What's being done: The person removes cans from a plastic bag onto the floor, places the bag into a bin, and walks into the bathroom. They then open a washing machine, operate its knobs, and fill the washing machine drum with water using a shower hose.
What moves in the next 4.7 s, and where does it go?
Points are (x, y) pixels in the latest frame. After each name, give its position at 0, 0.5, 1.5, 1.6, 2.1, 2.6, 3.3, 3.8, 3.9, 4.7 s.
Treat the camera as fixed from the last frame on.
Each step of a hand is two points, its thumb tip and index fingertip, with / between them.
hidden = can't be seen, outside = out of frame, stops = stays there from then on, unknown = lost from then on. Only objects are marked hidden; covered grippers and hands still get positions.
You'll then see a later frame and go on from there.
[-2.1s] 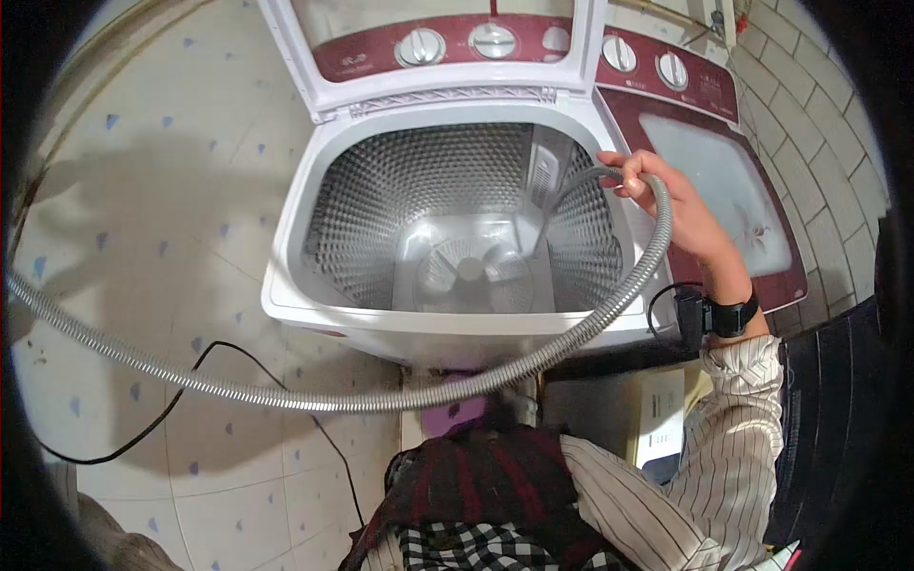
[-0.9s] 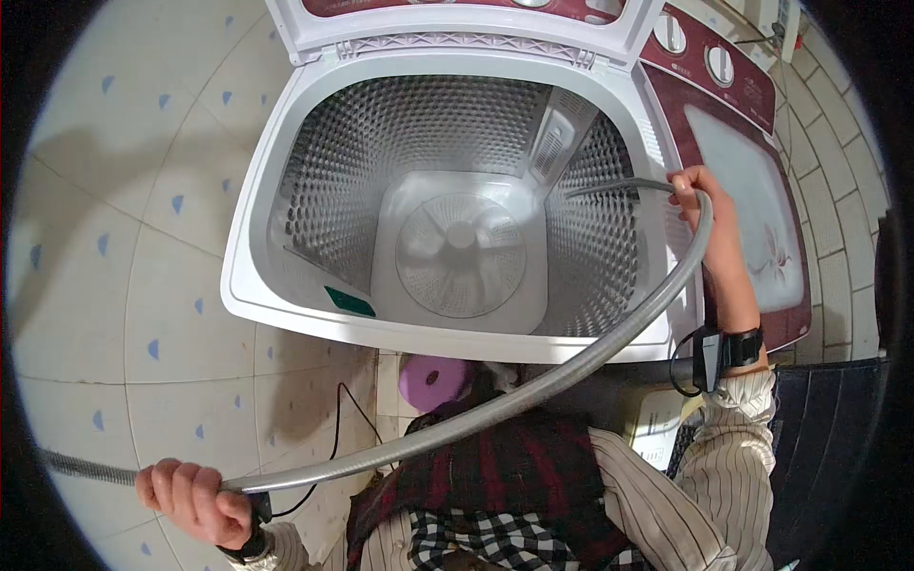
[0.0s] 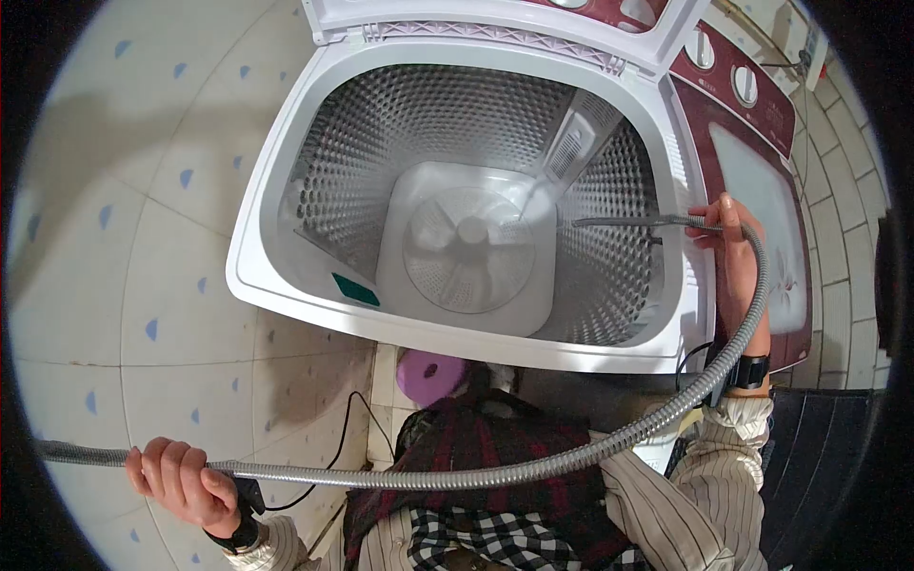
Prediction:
flexible metal shower hose: (478, 478) (501, 463) (501, 436) (501, 437) (511, 431) (526, 402) (524, 394) (525, 375) stops
left hand: (199, 460)/(195, 455) (198, 445)/(194, 440) (195, 438)/(194, 437) (195, 437)/(194, 437) (200, 434)/(196, 434) (200, 424)/(196, 424) (198, 420)/(196, 421) (199, 417)/(196, 418) (199, 416)/(196, 417) (228, 401)/(213, 383)

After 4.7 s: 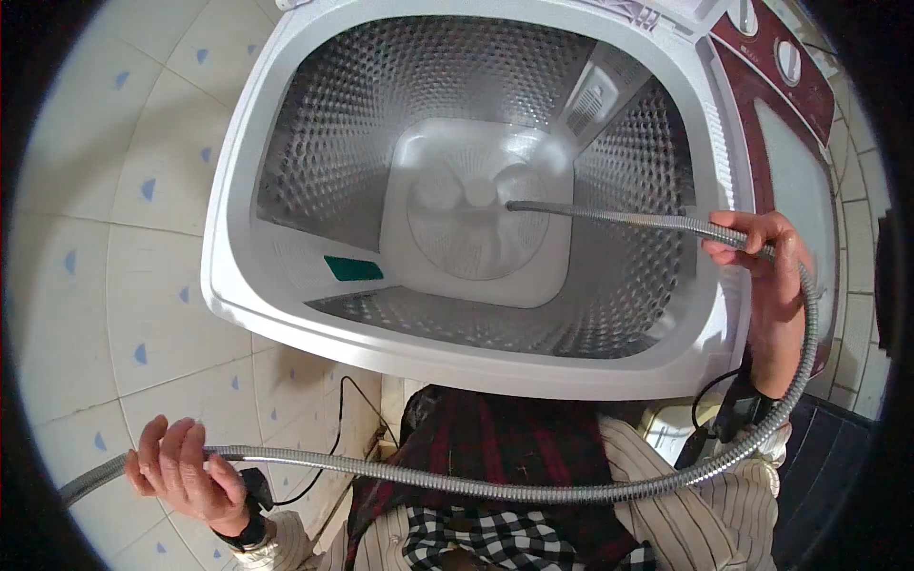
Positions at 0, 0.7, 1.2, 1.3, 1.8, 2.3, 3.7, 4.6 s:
flexible metal shower hose: (500, 491) (230, 357) (368, 381) (284, 499) (218, 476) (222, 489) (202, 483) (195, 490)
maroon washer lid with clear window: (683, 10) (683, 10) (683, 10) (683, 10) (683, 10) hidden (249, 266) (249, 266)
left hand: (209, 451)/(195, 427) (165, 318)/(142, 303) (327, 461)/(276, 454) (357, 412)/(266, 397) (307, 277)/(290, 265) (307, 280)/(291, 267) (310, 275)/(297, 247) (309, 269)/(292, 263)
right hand: (796, 227)/(750, 246) (705, 77)/(719, 120) (394, 122)/(416, 110) (368, 147)/(378, 138) (318, 15)/outside unknown

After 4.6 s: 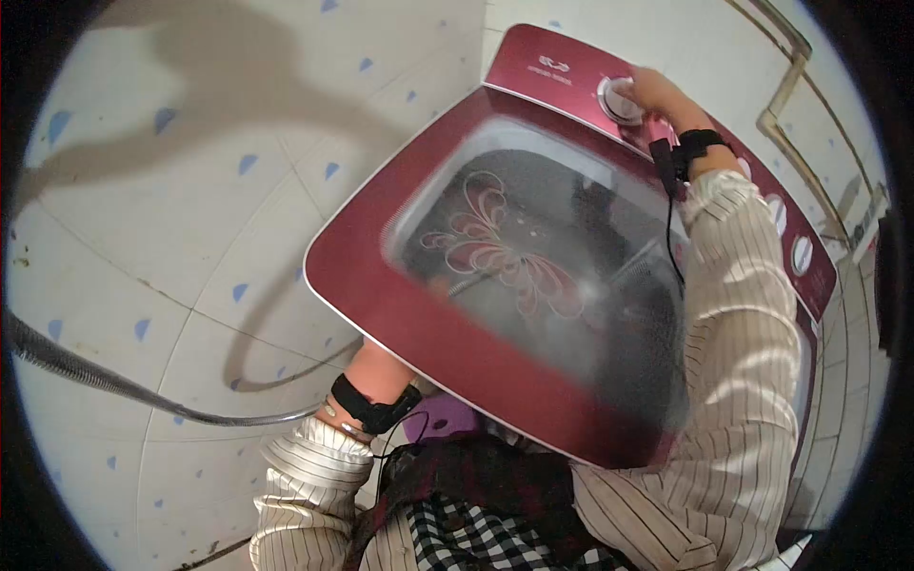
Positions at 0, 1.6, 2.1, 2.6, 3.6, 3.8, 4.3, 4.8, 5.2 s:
flexible metal shower hose: (214, 420) hidden hidden hidden (293, 412) stops
maroon washer lid with clear window: (514, 271) hidden hidden (696, 198) stops

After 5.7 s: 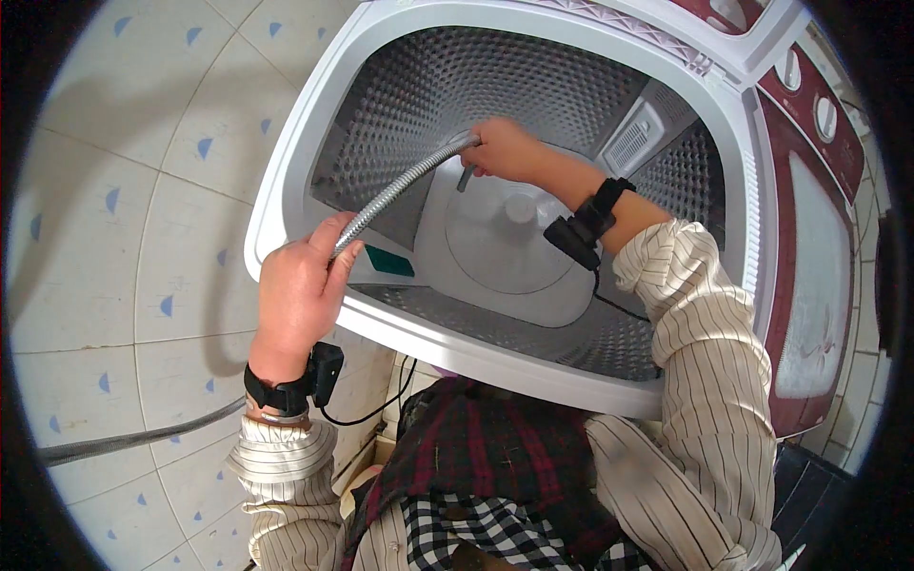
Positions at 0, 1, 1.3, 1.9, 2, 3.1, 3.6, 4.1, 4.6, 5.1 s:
flexible metal shower hose: (217, 415) (218, 420) (219, 420) (219, 419) (218, 423) (219, 412) (218, 413) (217, 413) (220, 410) (220, 391)
right hand: (466, 152)/(469, 157) (460, 167)/(471, 173) (470, 191)/(483, 201) (471, 192)/(481, 194) (472, 186)/(482, 185) (485, 156)/(491, 154) (482, 170)/(488, 179) (489, 183)/(493, 190) (496, 164)/(498, 162) (518, 191)/(526, 188)

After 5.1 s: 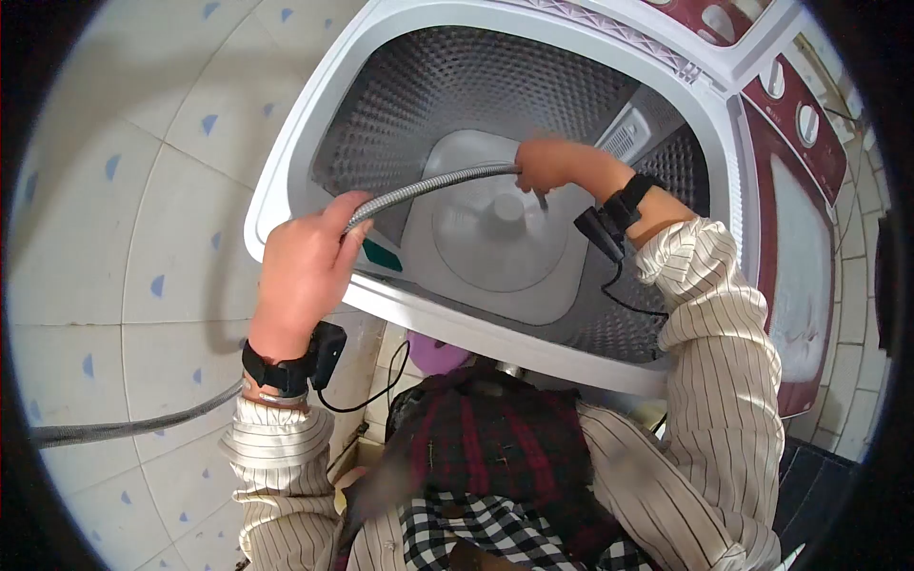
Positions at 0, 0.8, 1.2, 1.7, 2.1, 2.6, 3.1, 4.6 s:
flexible metal shower hose: (214, 403) (212, 406) (218, 403) (228, 433) (264, 424) (303, 512) (339, 508) (310, 499)
left hand: (365, 222)/(364, 197) (369, 222)/(365, 198) (367, 214)/(364, 198) (384, 194)/(368, 193) (397, 198)/(383, 199) (359, 280)/(346, 273) (344, 319)/(337, 308) (355, 346)/(342, 339)
right hand: (523, 184)/(531, 182) (511, 129)/(511, 122) (519, 163)/(533, 161) (522, 162)/(531, 165) (526, 162)/(533, 169) (450, 174)/(455, 173) (472, 187)/(492, 170) (481, 212)/(505, 190)

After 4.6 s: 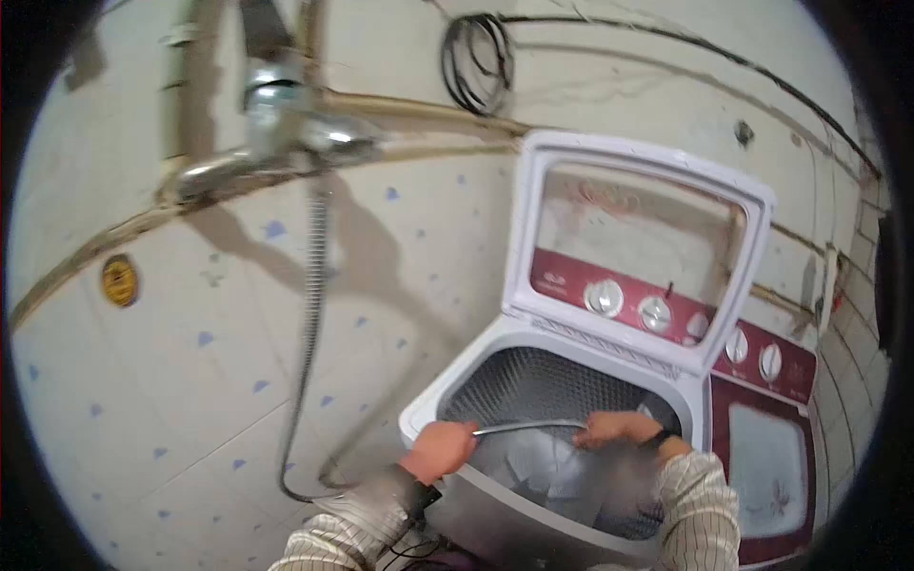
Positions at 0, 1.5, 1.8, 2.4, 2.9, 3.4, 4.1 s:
flexible metal shower hose: (293, 494) (340, 505) (358, 483) (407, 468) (407, 465) (412, 463) (321, 475)
maroon washer lid with clear window: (636, 246) (636, 246) (636, 246) hidden hidden hidden (618, 274)
left hand: (473, 438)/(469, 431) (490, 487)/(493, 459) (464, 467)/(458, 463) (458, 460)/(452, 462) (458, 460)/(453, 457) stops
right hand: (575, 436)/(593, 439) (578, 467)/(585, 460) (594, 466)/(590, 447) (696, 435)/(704, 412) (699, 440)/(707, 414) (702, 438)/(708, 415) (705, 357)/(710, 348)

